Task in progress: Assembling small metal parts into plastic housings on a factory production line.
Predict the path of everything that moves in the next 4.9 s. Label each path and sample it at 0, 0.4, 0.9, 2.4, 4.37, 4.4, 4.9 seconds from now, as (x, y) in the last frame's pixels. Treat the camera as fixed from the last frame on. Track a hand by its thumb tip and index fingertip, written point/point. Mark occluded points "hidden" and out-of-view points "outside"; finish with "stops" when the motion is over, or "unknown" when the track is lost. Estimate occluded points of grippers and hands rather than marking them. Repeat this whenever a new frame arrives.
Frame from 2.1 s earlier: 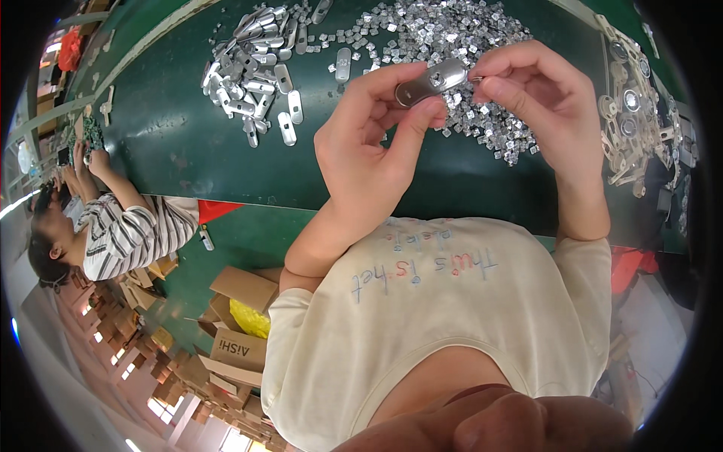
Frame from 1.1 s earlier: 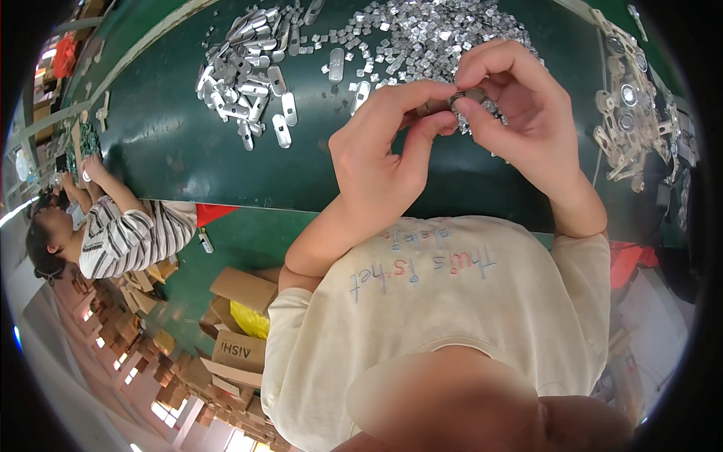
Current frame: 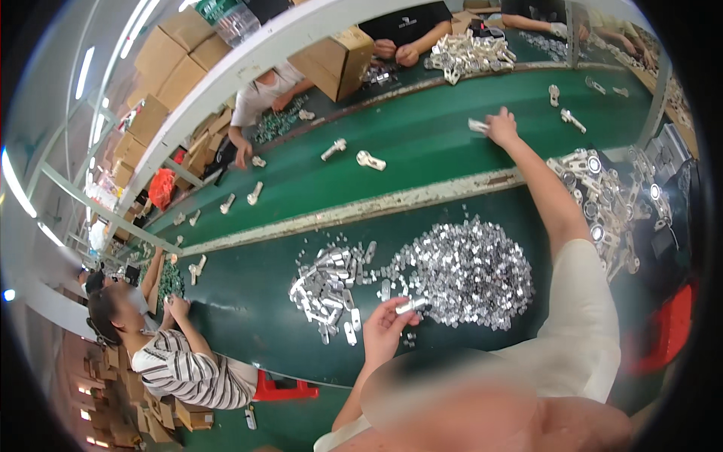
oval metal plate: (411, 305) (425, 293) (442, 310) hidden hidden hidden hidden
white plastic fan housing: (486, 128) (442, 251) (425, 312) (419, 229) (386, 141) stops
left hand: (409, 314)/(406, 299) (423, 305)/(415, 288) (434, 323)/(432, 300) (419, 292)/(395, 275) (197, 316)/(161, 288) (196, 319)/(160, 293) (352, 274)/(342, 271)
right hand: (488, 128)/(490, 125) (461, 258)/(452, 236) (461, 311)/(445, 297) (420, 239)/(428, 227) (479, 253)/(476, 249) stops

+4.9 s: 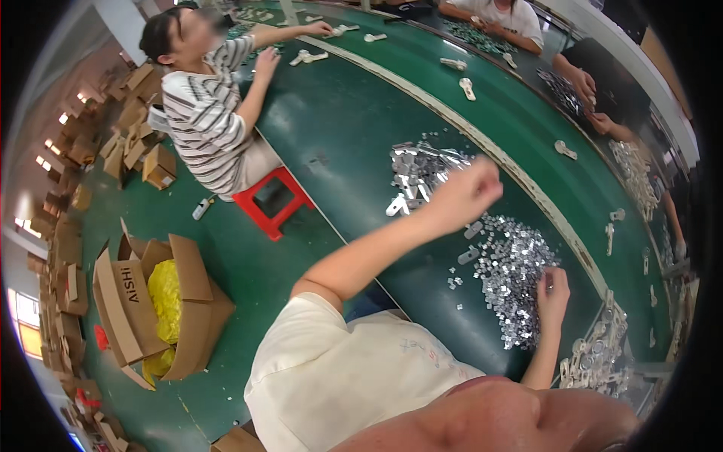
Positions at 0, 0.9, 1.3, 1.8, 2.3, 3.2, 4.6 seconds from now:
oval metal plate: (473, 228) (493, 220) (502, 216) (505, 226) (507, 239) (511, 286) (506, 258)
left hand: (499, 194)/(493, 184) (491, 216)/(493, 211) (497, 217)/(503, 214) (502, 228)/(504, 221) (501, 242)/(506, 234) (502, 284)/(513, 275) (502, 263)/(504, 253)
right hand: (546, 277)/(548, 272) (556, 286)/(560, 278) (546, 288)/(552, 279) (586, 294)/(586, 290) (580, 284)/(578, 283) (524, 300)/(530, 291) (526, 256)/(525, 247)

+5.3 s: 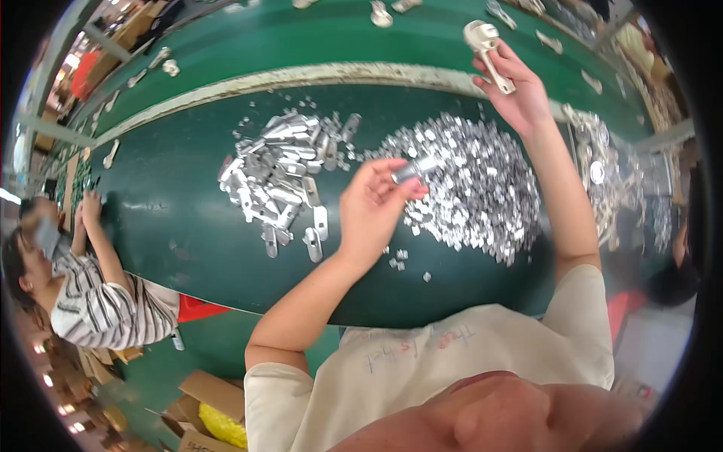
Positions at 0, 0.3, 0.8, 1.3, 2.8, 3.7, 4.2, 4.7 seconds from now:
oval metal plate: (415, 168) (417, 164) (451, 215) (461, 226) hidden hidden hidden hidden
white plastic fan housing: (489, 54) (564, 167) (577, 224) (522, 239) (442, 70) (438, 35) stops
oval metal plate: hidden (398, 217) (398, 217) (398, 217) (398, 217) (403, 165) (442, 191) (441, 200)
small square metal button: hidden hidden hidden hidden hidden hidden (473, 186) (479, 200)
left hand: (413, 183)/(404, 164) (416, 177)/(407, 155) (446, 230)/(440, 202) (447, 238)/(438, 209) (420, 231)/(398, 194) (403, 181)/(402, 171) (445, 200)/(438, 177) (438, 209)/(439, 189)
right hand: (496, 54)/(481, 35) (542, 169)/(529, 119) (527, 203)/(537, 150) (502, 236)/(500, 194) (447, 72)/(443, 76) (497, 167)/(498, 164) (480, 193)/(473, 171) (487, 205)/(478, 185)

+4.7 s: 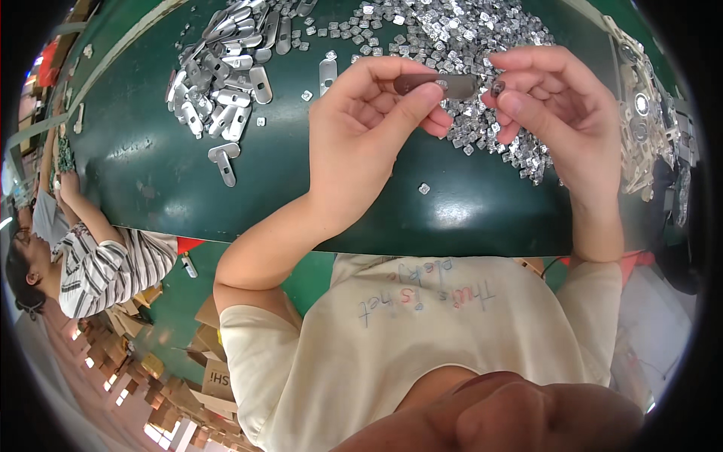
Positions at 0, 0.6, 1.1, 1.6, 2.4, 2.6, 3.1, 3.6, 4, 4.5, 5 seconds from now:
oval metal plate: (436, 86) (461, 110) (452, 106) (417, 75) hidden hidden hidden hidden hidden hidden hidden
white plastic fan housing: hidden hidden hidden outside (488, 102) (484, 106) (481, 119) (481, 121) hidden hidden hidden
oval metal plate: (328, 76) (328, 76) (328, 76) (328, 76) (328, 76) (328, 76) (328, 76) (328, 76) (329, 70) (433, 66) (440, 44)
small square metal button: (497, 88) (471, 105) hidden hidden hidden hidden hidden hidden hidden hidden hidden
left hand: (428, 97)/(429, 67) (450, 127)/(454, 88) (448, 121)/(445, 88) (419, 87)/(412, 62) (447, 122)/(448, 78) (442, 124)/(446, 82) (442, 121)/(442, 95) (426, 106)/(430, 104) (334, 67)/(305, 54) (417, 54)/(414, 37) (423, 38)/(422, 24)
right hand: (511, 98)/(495, 63) (482, 124)/(484, 98) (468, 111)/(465, 90) unknown

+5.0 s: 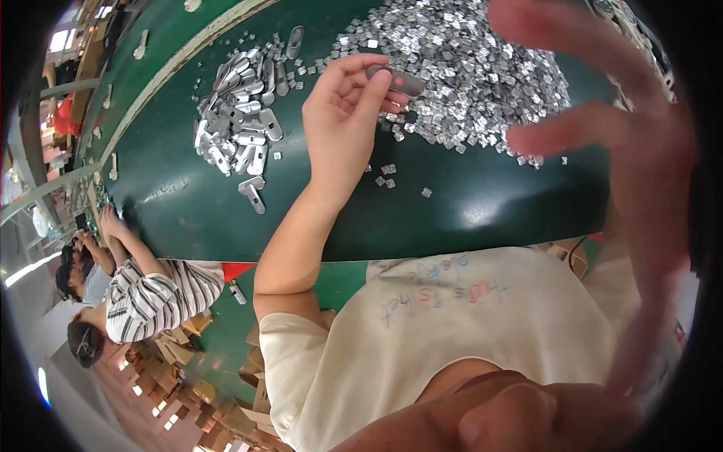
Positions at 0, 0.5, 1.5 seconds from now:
oval metal plate: (395, 80) (391, 135) (384, 92)
left hand: (385, 76)/(384, 61) (384, 126)/(381, 113) (385, 94)/(377, 71)

